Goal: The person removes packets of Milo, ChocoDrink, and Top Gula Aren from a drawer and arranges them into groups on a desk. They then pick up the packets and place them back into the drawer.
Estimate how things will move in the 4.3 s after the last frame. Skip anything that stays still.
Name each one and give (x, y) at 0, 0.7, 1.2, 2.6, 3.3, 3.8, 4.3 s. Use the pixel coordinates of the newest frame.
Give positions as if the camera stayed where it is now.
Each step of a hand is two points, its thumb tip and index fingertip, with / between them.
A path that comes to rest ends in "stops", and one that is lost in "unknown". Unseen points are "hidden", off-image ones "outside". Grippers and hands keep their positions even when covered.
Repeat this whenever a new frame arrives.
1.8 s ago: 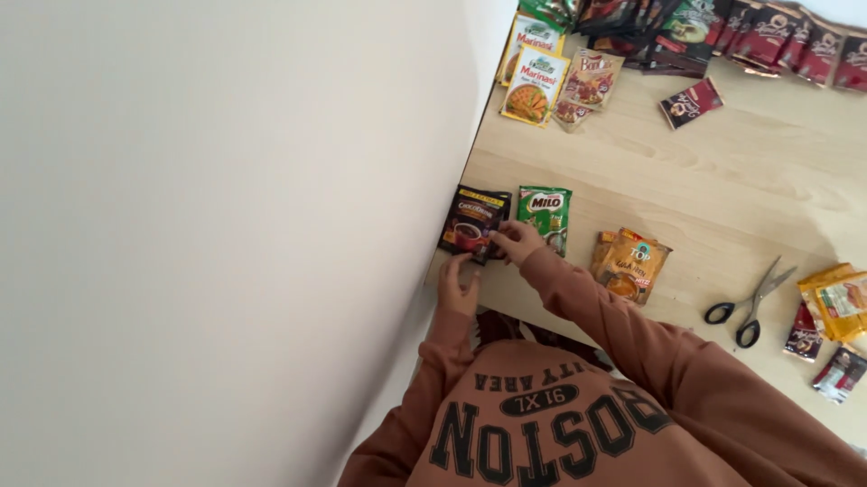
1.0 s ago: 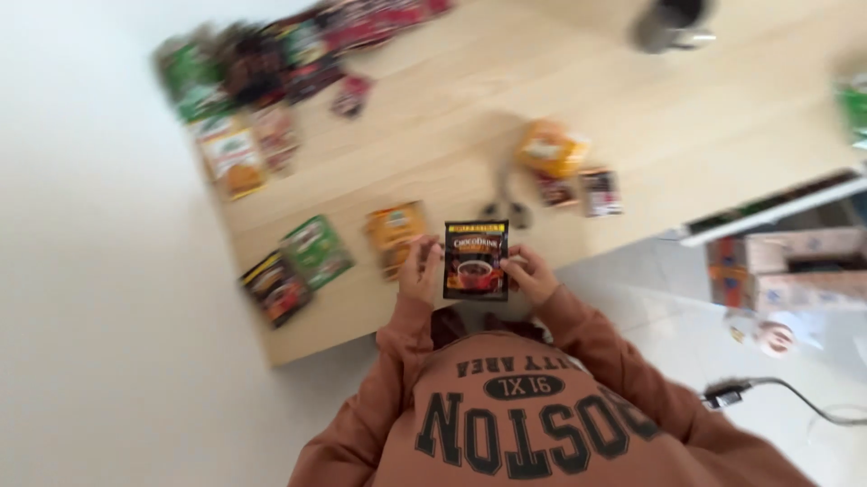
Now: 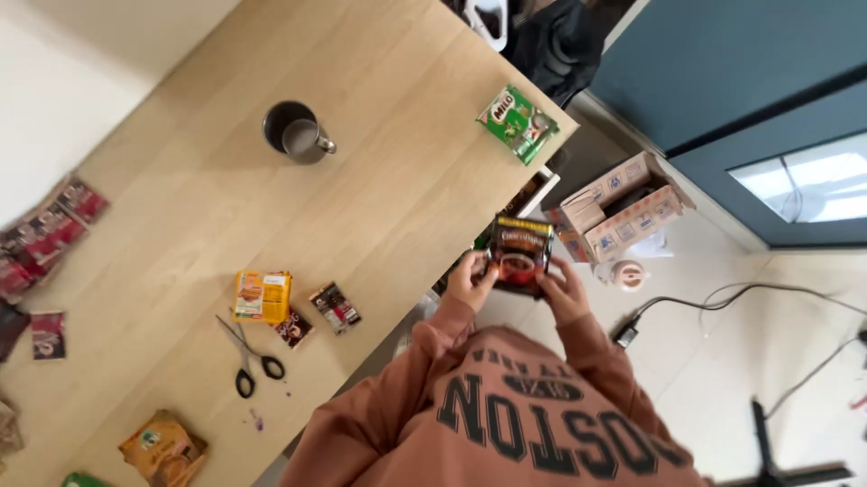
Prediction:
black ChocoDrink packet: (520, 254) (493, 100) (483, 23) (375, 103) stops
black ChocoDrink packet: outside outside outside outside outside outside (99, 461)
left hand: (495, 271)/(485, 256) (478, 135)/(472, 129) (483, 75)/(468, 62) (391, 392)/(380, 397) (269, 449)/(260, 452) (161, 484)/(153, 482) (162, 451)/(142, 461)
right hand: (540, 277)/(542, 257) (524, 116)/(522, 99) (516, 36)/(506, 22) (376, 344)/(371, 347) (243, 407)/(242, 409) (152, 451)/(150, 453) (131, 447)/(128, 426)

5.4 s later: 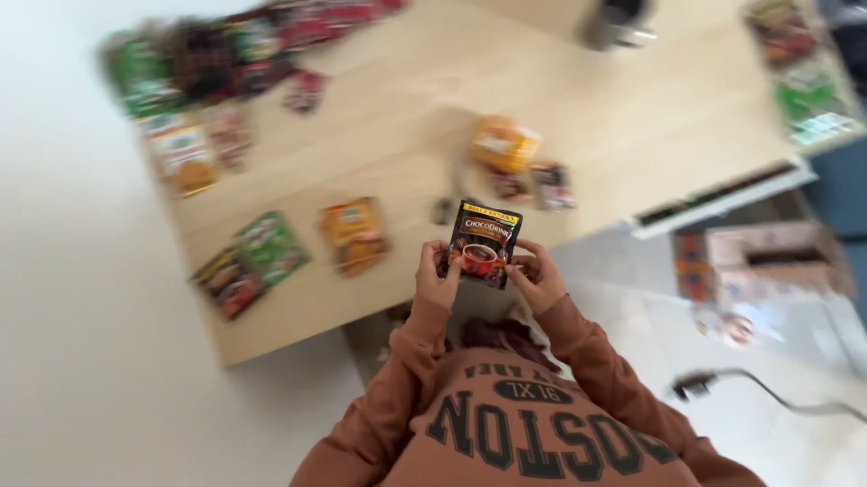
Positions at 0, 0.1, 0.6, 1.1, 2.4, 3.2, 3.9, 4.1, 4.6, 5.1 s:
black ChocoDrink packet: (484, 243) (533, 250) (681, 279) (723, 233) (751, 97) (771, 44) stops
left hand: (460, 257)/(450, 246) (523, 265)/(513, 252) (716, 284)/(708, 265) (770, 218)/(760, 201) (808, 98)/(801, 71) (785, 182)/(762, 171) (605, 356)/(590, 357) (555, 362)/(541, 363) (399, 328)/(388, 326) (293, 298)/(281, 292)
right hand: (511, 267)/(515, 242) (572, 278)/(578, 252) (759, 310)/(768, 289) (808, 248)/(820, 227) outside (828, 142)/(812, 141) (634, 291)/(619, 293) (575, 281)/(564, 284) (408, 290)/(401, 292) (321, 270)/(311, 267)

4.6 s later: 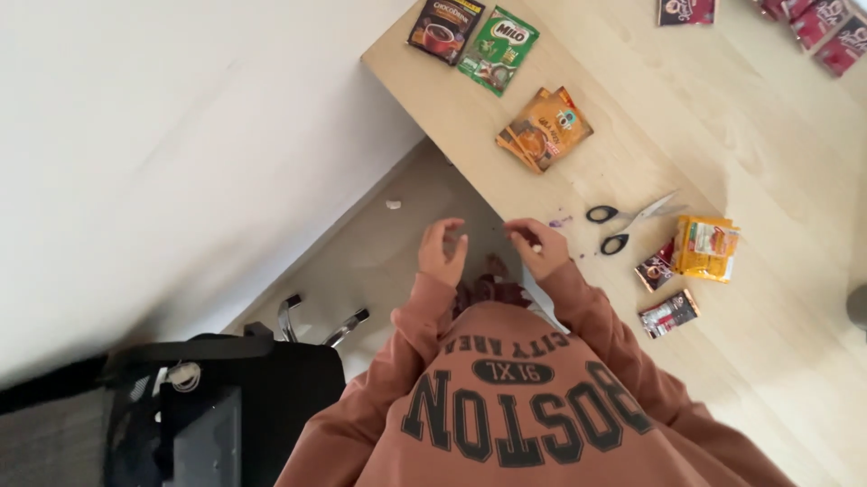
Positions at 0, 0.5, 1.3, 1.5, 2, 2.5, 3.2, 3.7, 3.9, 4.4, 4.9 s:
black ChocoDrink packet: (446, 27) (446, 27) (464, 38) (484, 46) (581, 265) outside outside outside outside outside outside
left hand: (464, 239)/(461, 225) (447, 89)/(449, 71) (441, 61)/(437, 54) (456, 53)/(459, 40) (575, 243)/(584, 236) (590, 465)/(602, 453) outside outside outside outside outside
right hand: (515, 237)/(508, 228) (490, 111)/(489, 96) (472, 73)/(475, 59) (491, 93)/(495, 72) (544, 296)/(567, 284) outside outside outside outside outside outside

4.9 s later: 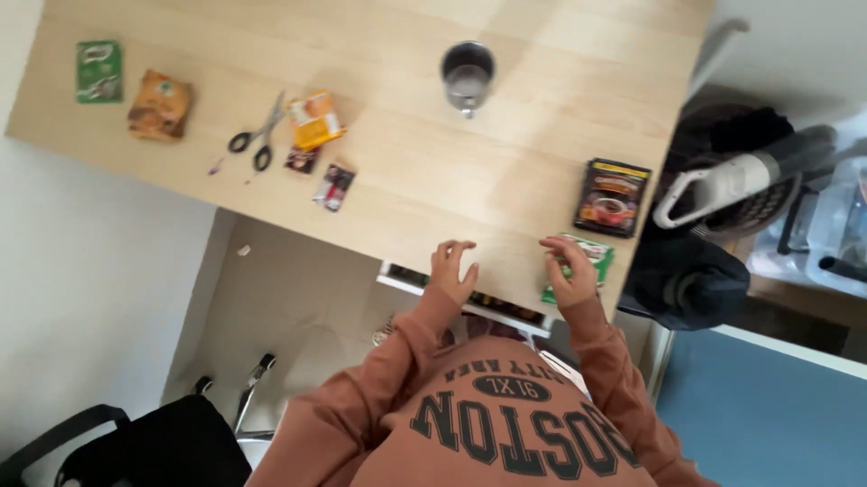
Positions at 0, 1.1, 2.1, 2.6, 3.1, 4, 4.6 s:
green Milo packet: (99, 72) (99, 72) (99, 72) (109, 63) (88, 73) (255, 250) (329, 351)
left hand: (477, 267)/(475, 247) (189, 281)/(179, 270) (62, 108)/(66, 98) (98, 84)/(100, 75) (75, 80)/(87, 79) (226, 248)/(242, 239) (301, 344)/(316, 334)
right hand: (550, 255)/(546, 241) (218, 256)/(219, 252) (112, 120)/(115, 117) (105, 73)/(127, 60) (90, 80)/(103, 71) (253, 278)/(272, 265) (313, 376)/(342, 374)

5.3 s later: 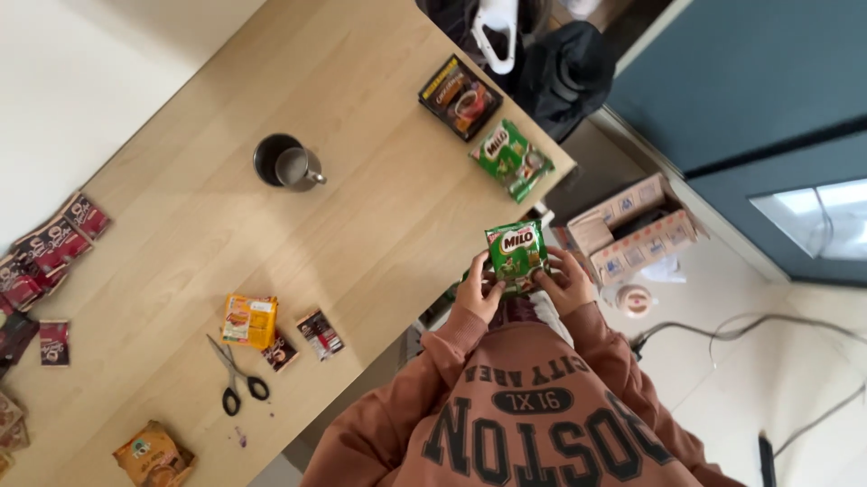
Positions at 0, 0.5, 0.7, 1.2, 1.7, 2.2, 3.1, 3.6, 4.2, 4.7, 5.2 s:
green Milo packet: (518, 256) (503, 176) (503, 161) (516, 123) stops
orange Top Gula Aren packet: (153, 456) (153, 456) (153, 456) (153, 456) (153, 456) (153, 456) (153, 456) (175, 415) (169, 447) (287, 416) (389, 391)
left hand: (501, 282)/(488, 251) (498, 200)/(474, 173) (499, 186)/(479, 155) (496, 210)/(469, 198) (427, 351)/(403, 355) (372, 456)/(361, 458) (214, 470)/(208, 465) (190, 437)/(182, 427) (194, 440)/(190, 430) (296, 408)/(287, 394) (375, 374)/(384, 366)
right hand: (538, 275)/(545, 249) (531, 182)/(522, 155) (528, 159)/(517, 140) (521, 176)/(508, 173) (437, 302)/(428, 304) (345, 429)/(340, 431) (182, 441)/(178, 437) (214, 406)/(223, 389) (215, 434)/(218, 425) (340, 411)/(340, 400) (434, 385)/(434, 378)

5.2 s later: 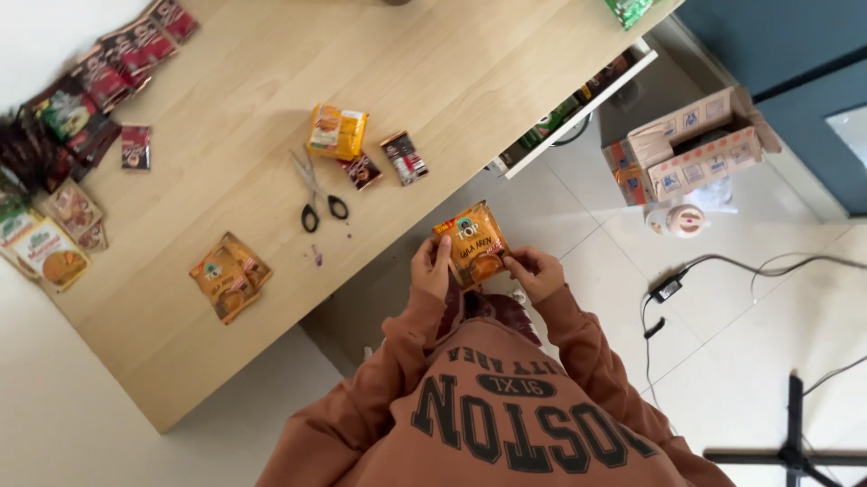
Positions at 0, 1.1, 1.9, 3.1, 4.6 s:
orange Top Gula Aren packet: (473, 245) (585, 65) outside outside hidden
orange Top Gula Aren packet: (224, 284) (224, 284) (224, 284) (224, 284) (308, 223)
left hand: (446, 240)/(451, 239) (538, 112)/(533, 108) (573, 43)/(567, 13) (459, 190)/(448, 183) (310, 247)/(288, 246)
right hand: (507, 261)/(505, 257) (608, 87)/(600, 76) (606, 44)/(593, 20) (480, 172)/(465, 172) (335, 221)/(332, 211)

